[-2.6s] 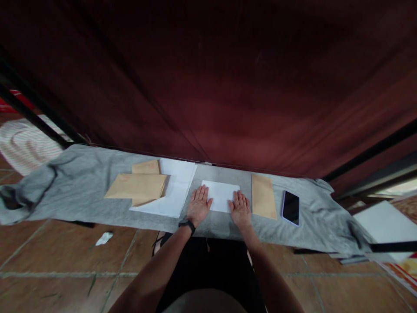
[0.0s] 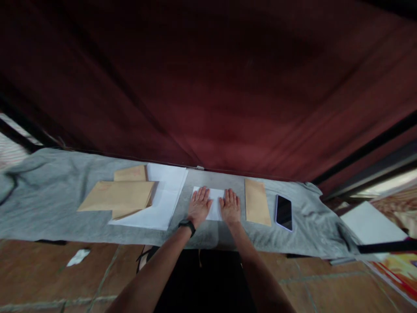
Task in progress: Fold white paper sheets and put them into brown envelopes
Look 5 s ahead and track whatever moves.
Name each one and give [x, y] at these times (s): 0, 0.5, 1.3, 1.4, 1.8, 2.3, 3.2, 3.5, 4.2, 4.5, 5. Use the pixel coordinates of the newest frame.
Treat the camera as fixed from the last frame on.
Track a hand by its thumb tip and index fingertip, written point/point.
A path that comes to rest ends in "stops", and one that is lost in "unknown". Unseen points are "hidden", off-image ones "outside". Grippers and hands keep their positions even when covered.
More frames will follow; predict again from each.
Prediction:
folded white paper sheet: [212, 204] [212, 204] [213, 205] [213, 205] [230, 189] [214, 222] [210, 215] stops
left hand: [211, 201]/[209, 191] [197, 216]/[194, 202] [197, 214]/[194, 202] [197, 214]/[194, 202] [202, 205]/[206, 197] [211, 217]/[211, 209] [190, 209]/[191, 205] [195, 209]/[193, 198] [199, 214]/[196, 200] [202, 215]/[200, 200] [211, 239]/[211, 224]

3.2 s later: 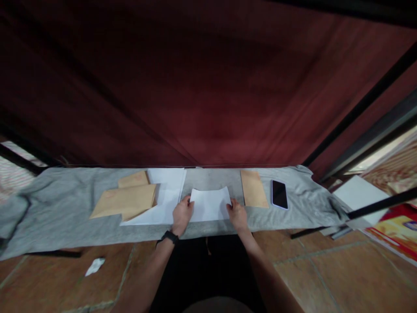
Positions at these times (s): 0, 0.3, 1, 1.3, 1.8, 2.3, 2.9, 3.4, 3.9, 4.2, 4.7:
left hand: [192, 202]/[193, 199] [196, 202]/[193, 192] [200, 206]/[196, 194] [203, 206]/[200, 194] [214, 225]/[213, 213] [214, 225]/[214, 211] [215, 226]/[213, 210] [214, 216]/[214, 203] [209, 206]/[209, 194] [201, 205]/[198, 193] [201, 205]/[200, 193]
right hand: [228, 205]/[228, 203] [227, 202]/[227, 194] [216, 202]/[219, 193] [218, 203]/[222, 192] [212, 206]/[209, 199] [209, 198]/[208, 189] [216, 221]/[212, 208] [218, 221]/[213, 210] [216, 220]/[214, 208] [218, 217]/[218, 206] [208, 204]/[208, 195]

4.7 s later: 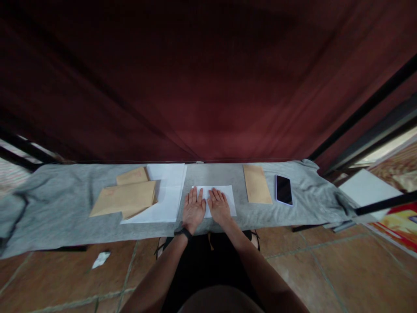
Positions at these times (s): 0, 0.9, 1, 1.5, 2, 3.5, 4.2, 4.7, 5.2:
left hand: [202, 201]/[201, 189] [206, 201]/[203, 190] [211, 201]/[209, 190] [208, 199]/[205, 188] [207, 199]/[206, 188] [211, 200]/[207, 189] [215, 212]/[214, 200] stops
right hand: [209, 201]/[210, 191] [224, 200]/[230, 189] [224, 200]/[230, 189] [224, 200]/[230, 189] [210, 199]/[211, 190] [230, 202]/[234, 192] stops

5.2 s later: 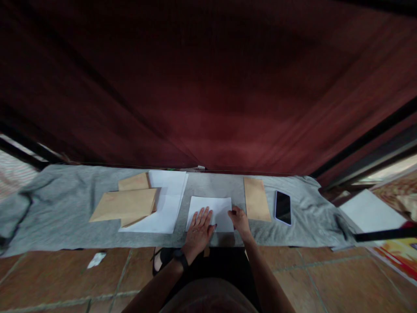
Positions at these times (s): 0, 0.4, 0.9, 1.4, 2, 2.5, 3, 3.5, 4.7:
folded white paper sheet: [210, 214] [211, 213] [221, 195] [226, 194] [221, 216] [221, 218] stops
left hand: [213, 226]/[213, 213] [212, 225]/[213, 211] [218, 210]/[219, 195] [205, 207]/[211, 192] [223, 222]/[227, 211] [223, 216]/[226, 205] [202, 229]/[213, 220] [199, 239]/[213, 229] [202, 242]/[214, 228]

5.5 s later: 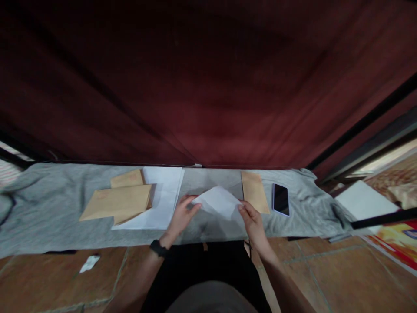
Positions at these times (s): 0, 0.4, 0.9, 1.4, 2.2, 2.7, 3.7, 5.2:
folded white paper sheet: [219, 204] [213, 211] stops
left hand: [200, 205]/[200, 200] [199, 199]/[202, 195] [215, 215]/[216, 203] [212, 218]/[213, 205] [208, 210]/[208, 196] [203, 209]/[201, 196] [206, 209]/[202, 198] [214, 218]/[214, 205]
right hand: [238, 208]/[232, 205] [234, 210]/[233, 211] [236, 214]/[235, 212] [234, 213]/[234, 209] [218, 208]/[219, 196] [221, 206]/[226, 195] [222, 215]/[225, 202] [225, 211]/[225, 201]

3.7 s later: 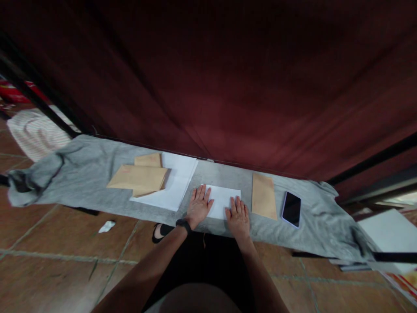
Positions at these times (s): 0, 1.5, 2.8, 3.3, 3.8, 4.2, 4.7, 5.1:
left hand: [212, 201]/[210, 190] [219, 211]/[220, 199] [218, 211]/[219, 198] [218, 211]/[219, 198] [216, 210]/[216, 196] [216, 210]/[215, 197] [218, 206]/[219, 195] [211, 203]/[208, 191]

